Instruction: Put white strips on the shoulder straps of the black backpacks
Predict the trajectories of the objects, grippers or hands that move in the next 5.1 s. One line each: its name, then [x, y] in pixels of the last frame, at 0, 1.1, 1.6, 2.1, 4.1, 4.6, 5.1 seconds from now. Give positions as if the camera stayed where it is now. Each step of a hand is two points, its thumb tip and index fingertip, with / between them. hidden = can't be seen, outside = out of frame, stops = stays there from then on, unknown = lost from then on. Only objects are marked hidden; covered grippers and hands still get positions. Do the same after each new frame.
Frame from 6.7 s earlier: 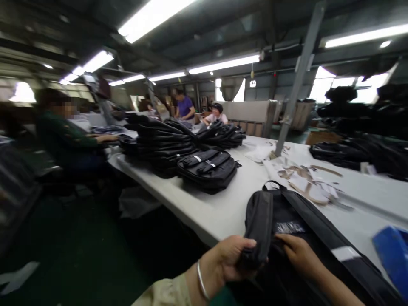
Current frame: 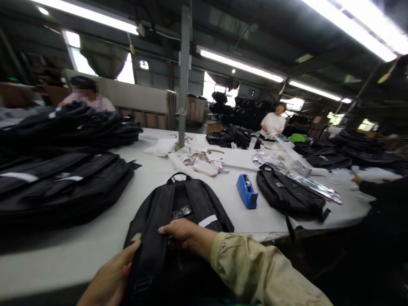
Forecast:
white strip with brown backing: [137, 239] [146, 237] [142, 235] [148, 237] hidden hidden [155, 242]
left hand: [143, 244]/[151, 243] [155, 243]/[156, 243] [159, 236]/[158, 247] unknown
right hand: [159, 235]/[162, 234] [171, 231]/[170, 233] [149, 224]/[150, 229] [145, 231]/[127, 226] [251, 185]/[253, 187] [252, 203]/[252, 203] [218, 208]/[217, 213]

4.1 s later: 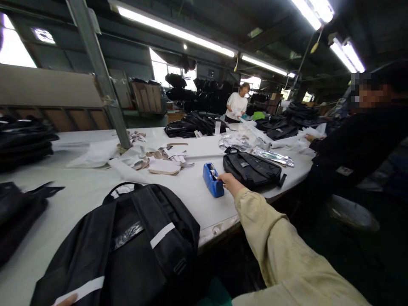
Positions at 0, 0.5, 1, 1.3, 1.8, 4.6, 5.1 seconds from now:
black backpack: [124, 251] [124, 251] [124, 251] [124, 251] [124, 251] [126, 264] [130, 240]
white strip with brown backing: hidden hidden [87, 294] [88, 293] [84, 296] [85, 258] [85, 258]
piece of clear tape: hidden hidden [170, 215] [82, 292] hidden hidden hidden
right hand: [216, 175]/[218, 176] [220, 192]/[220, 192] [174, 216]/[175, 221] [91, 287]/[103, 286] [85, 296]/[110, 284] [186, 218]/[191, 217] [185, 222]/[190, 225]

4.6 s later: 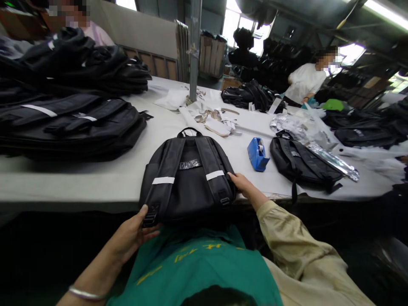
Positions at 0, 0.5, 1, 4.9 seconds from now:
black backpack: [188, 178] [190, 166] [189, 169] [204, 13]
left hand: [151, 206]/[156, 211] [146, 182]/[146, 186] [163, 157]/[161, 168] [151, 161]/[150, 171]
right hand: [229, 171]/[231, 173] [226, 175]/[227, 179] [220, 163]/[220, 167] [235, 151]/[232, 160]

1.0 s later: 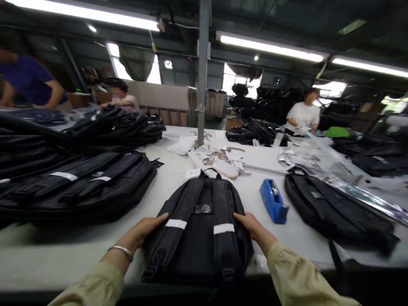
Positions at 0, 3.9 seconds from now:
black backpack: [201, 228] [213, 100]
left hand: [173, 215]/[170, 227] [161, 221]/[158, 232]
right hand: [235, 215]/[234, 218] [253, 208]/[250, 217]

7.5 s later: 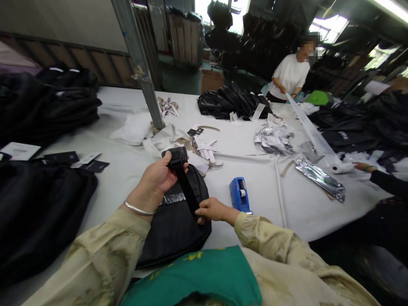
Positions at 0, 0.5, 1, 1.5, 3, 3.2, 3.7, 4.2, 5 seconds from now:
black backpack: [172, 212] [170, 213] [173, 211] [173, 214] [155, 212] [154, 208] [157, 200] stops
white strip with brown backing: hidden hidden hidden hidden hidden hidden hidden [206, 175] [212, 195]
left hand: [167, 147]/[179, 149] [176, 156]/[181, 156] [166, 149]/[174, 152] [171, 154]/[177, 157] [177, 215]/[176, 213] [171, 217]/[170, 220] [171, 215]/[174, 220] stops
right hand: [195, 211]/[201, 214] [196, 215]/[202, 217] [191, 216]/[200, 219] [185, 200]/[182, 190] [195, 214]/[198, 220] [205, 180]/[204, 182] [202, 176]/[201, 175] [210, 179]/[211, 185] [210, 183]/[208, 178]

